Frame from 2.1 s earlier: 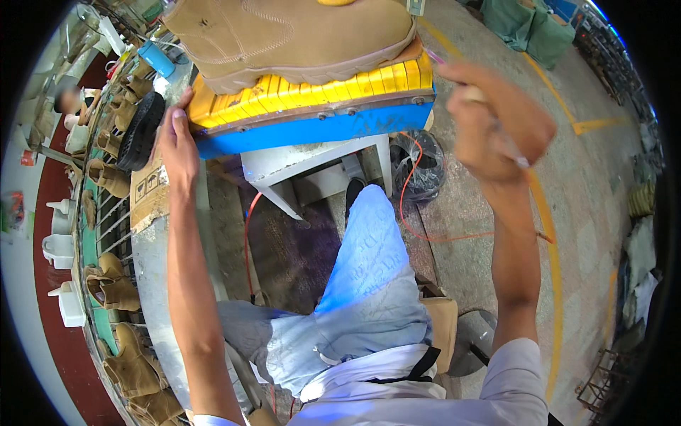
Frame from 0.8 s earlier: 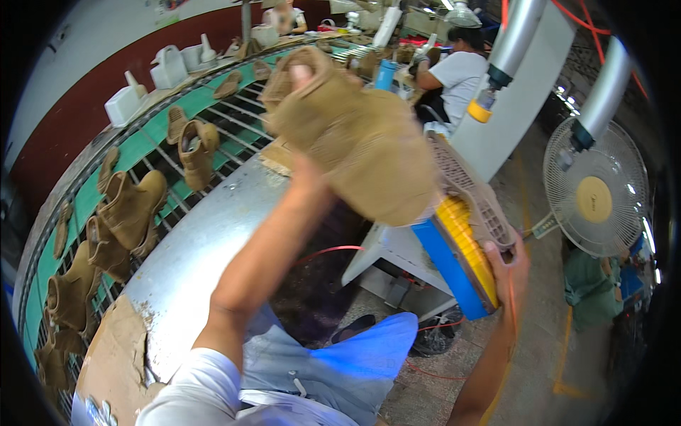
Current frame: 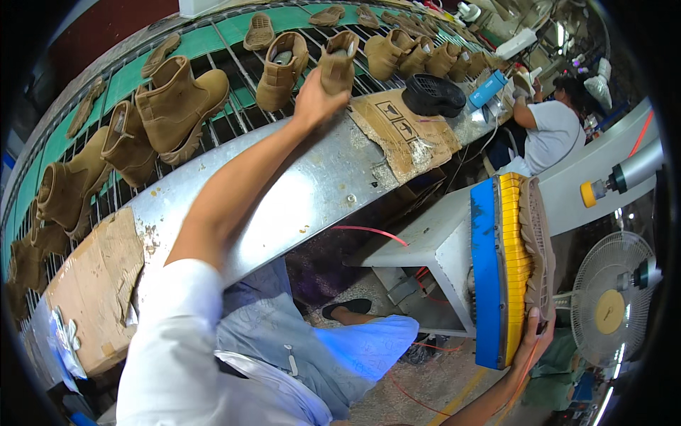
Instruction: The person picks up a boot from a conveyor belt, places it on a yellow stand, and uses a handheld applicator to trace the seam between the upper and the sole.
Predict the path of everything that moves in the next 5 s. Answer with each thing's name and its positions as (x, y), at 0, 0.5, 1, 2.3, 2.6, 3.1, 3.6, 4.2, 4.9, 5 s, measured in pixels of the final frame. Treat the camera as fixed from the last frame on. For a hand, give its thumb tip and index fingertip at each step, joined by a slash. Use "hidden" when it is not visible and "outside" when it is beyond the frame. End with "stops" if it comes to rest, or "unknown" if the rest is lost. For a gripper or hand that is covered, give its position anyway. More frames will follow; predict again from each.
tan suede boot: (337, 62) (376, 61) stops
tan suede boot: (179, 104) (179, 104) (179, 104) hidden hidden (345, 233) (416, 335) (388, 345) stops
brown rubber sole: (537, 250) (425, 291) outside hidden hidden hidden hidden hidden hidden hidden
brown rubber sole: (187, 146) (187, 146) hidden hidden hidden (295, 271) (375, 310) (364, 326) (368, 314) (370, 313)
left hand: (348, 96)/(331, 69) (371, 206)/(381, 235) outside/(274, 8) (386, 202)/(382, 165) (357, 173)/(356, 162) (281, 195)/(314, 199) (368, 285)/(395, 301) (376, 304)/(389, 323) (387, 330)/(390, 307) (386, 333)/(391, 306)
right hand: (536, 310)/(548, 296) (469, 356)/(490, 313) (446, 320)/(468, 290) (324, 265)/(330, 249) (274, 221)/(284, 187) (357, 290)/(373, 271) (402, 364)/(429, 365) (368, 378)/(389, 378) (354, 388)/(373, 386) (351, 388)/(368, 386)

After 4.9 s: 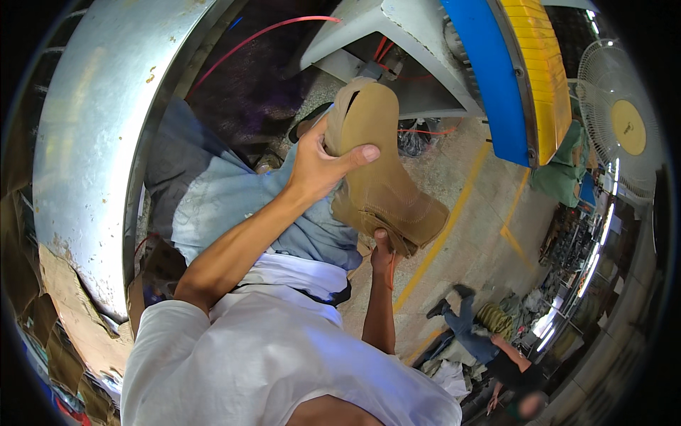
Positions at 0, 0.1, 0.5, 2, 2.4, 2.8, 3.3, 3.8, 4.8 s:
tan suede boot: (381, 170) (381, 172) (377, 184) (582, 40) (556, 13) (561, 22) (550, 12) outside (572, 124)
brown rubber sole: (336, 138) (337, 136) (329, 133) (515, 24) (493, 10) (498, 4) outside outside (533, 116)
yellow and blue swivel stand: (513, 80) (513, 80) (513, 80) (513, 80) (513, 80) (505, 26) (528, 53) (515, 56) (456, 106)
right hand: (375, 229)/(393, 211) (372, 230)/(387, 214) (358, 241)/(370, 226) (538, 105)/(559, 95) (536, 87)/(553, 76) (531, 79)/(554, 75) (551, 83)/(561, 66) (544, 71)/(553, 58) (539, 260)/(554, 208)

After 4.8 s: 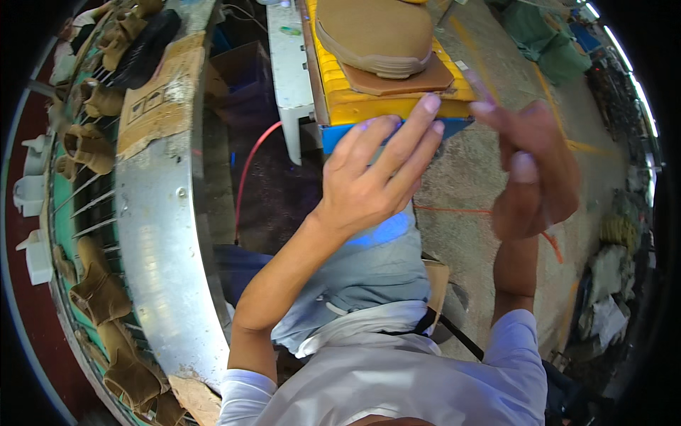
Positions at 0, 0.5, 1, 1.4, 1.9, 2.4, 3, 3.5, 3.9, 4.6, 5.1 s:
yellow and blue swivel stand: (388, 101) (385, 80) (391, 85) (376, 102) (318, 89) (339, 36) (336, 32) (344, 30) (350, 30) (372, 64) (328, 66)
applicator pen with orange hose: (487, 101) (469, 122) (529, 132) (506, 124) (405, 91) (374, 27) (398, 20) (445, 37) (476, 32) (458, 18) (417, 29)
left hand: (416, 161)/(430, 131) (474, 161)/(484, 130) (470, 157)/(483, 127) (414, 163)/(434, 143) (306, 133)/(316, 124) (239, 46)/(206, 41) (268, 47)/(212, 31) (254, 19)/(218, 5) (450, 112)/(464, 95) (336, 108)/(346, 100) (260, 103)/(259, 91)
right hand: (522, 152)/(490, 98) (455, 115)/(444, 91) (527, 118)/(493, 83) (511, 118)/(465, 84) (410, 76)/(375, 59) (356, 17)/outside (395, 10)/outside (437, 28)/(424, 11) (460, 19)/(449, 10) (455, 6)/outside (408, 20)/(392, 5)

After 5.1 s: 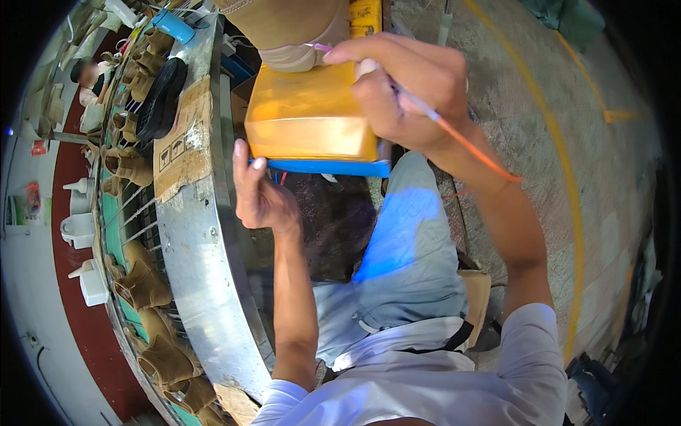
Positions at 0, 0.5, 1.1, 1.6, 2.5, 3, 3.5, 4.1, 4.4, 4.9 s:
tan suede boot: (293, 21) (293, 21) (293, 21) (293, 21) (293, 21) (293, 21) outside (156, 261) (167, 260) (133, 192)
brown rubber sole: (298, 56) (298, 56) (298, 56) (298, 56) (298, 56) (298, 56) (368, 0) (268, 25) (283, 25) (304, 5)
yellow and blue swivel stand: (319, 112) (342, 66) (351, 65) (357, 63) (348, 56) (318, 68) stops
applicator pen with orange hose: (378, 77) (352, 51) (385, 44) (440, 52) (555, 48) hidden hidden hidden hidden hidden
left hand: (259, 161)/(255, 153) (227, 115)/(220, 98) (207, 110)/(217, 87) (202, 96)/(218, 74) (210, 91)/(218, 75) (310, 96)/(295, 69) outside (121, 259)/(130, 238) (171, 287)/(136, 268) (134, 184)/(126, 192)
right hand: (365, 67)/(340, 56) (347, 47)/(326, 31) (383, 36)/(358, 22) (443, 45)/(419, 24) (567, 47)/(527, 23) (392, 10)/outside (331, 45)/outside (362, 40)/outside (382, 35)/outside (406, 15)/outside

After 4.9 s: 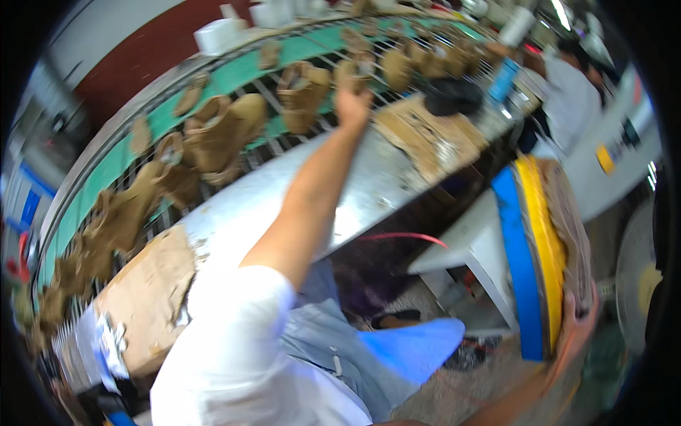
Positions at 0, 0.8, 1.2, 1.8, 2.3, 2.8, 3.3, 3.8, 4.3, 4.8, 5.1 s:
tan suede boot: (221, 130) (221, 130) (221, 130) (221, 130) (237, 122) (250, 122) (263, 173) (375, 284) (445, 337) (433, 361) (432, 372)
brown rubber sole: (569, 234) (551, 222) (305, 22) hidden hidden hidden hidden hidden hidden hidden hidden
brown rubber sole: (226, 173) (226, 173) (226, 173) (226, 173) (244, 144) (246, 152) (273, 189) (294, 267) (389, 353) (392, 367) (401, 361)
left hand: (367, 83)/(354, 73) (515, 146)/(525, 164) (289, 3)/(302, 20) (187, 59)/(195, 60) (224, 143)/(195, 129) (239, 150)/(228, 133) (229, 197)/(222, 172) (267, 273)/(301, 272) (408, 297)/(429, 301) (414, 322)/(433, 340) (427, 332)/(438, 341)
right hand: (571, 293)/(589, 282) (566, 309)/(583, 280) (570, 302)/(579, 284) (567, 304)/(576, 285) (570, 305)/(577, 289) (568, 306)/(574, 292) (405, 326)/(436, 289) (374, 295)/(381, 271) (427, 390)/(447, 379) (419, 396)/(432, 392) (416, 406)/(427, 403)

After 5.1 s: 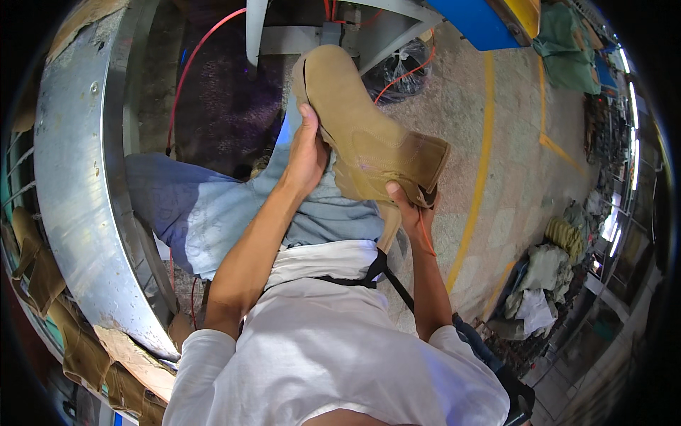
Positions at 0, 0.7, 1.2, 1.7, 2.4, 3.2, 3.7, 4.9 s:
tan suede boot: (367, 133) (364, 126) (376, 136) (373, 137) (369, 140) (343, 155) (341, 114) hidden
brown rubber sole: (328, 149) (317, 136) (322, 107) (324, 107) (323, 134) (290, 102) hidden outside
yellow and blue swivel stand: (492, 21) (492, 21) (492, 21) (492, 21) (492, 21) (492, 21) (492, 21) outside
left hand: (304, 104)/(338, 96) (292, 109)/(338, 100) (317, 108)/(347, 103) (343, 120)/(332, 94) (344, 122)/(305, 74) (300, 109)/(294, 75) (234, 54)/(246, 42) unknown
right hand: (389, 185)/(400, 169) (384, 168)/(401, 153) (393, 183)/(404, 173) (391, 192)/(413, 169) (387, 205)/(411, 175) (370, 216)/(382, 197) (390, 175)/(408, 131) unknown

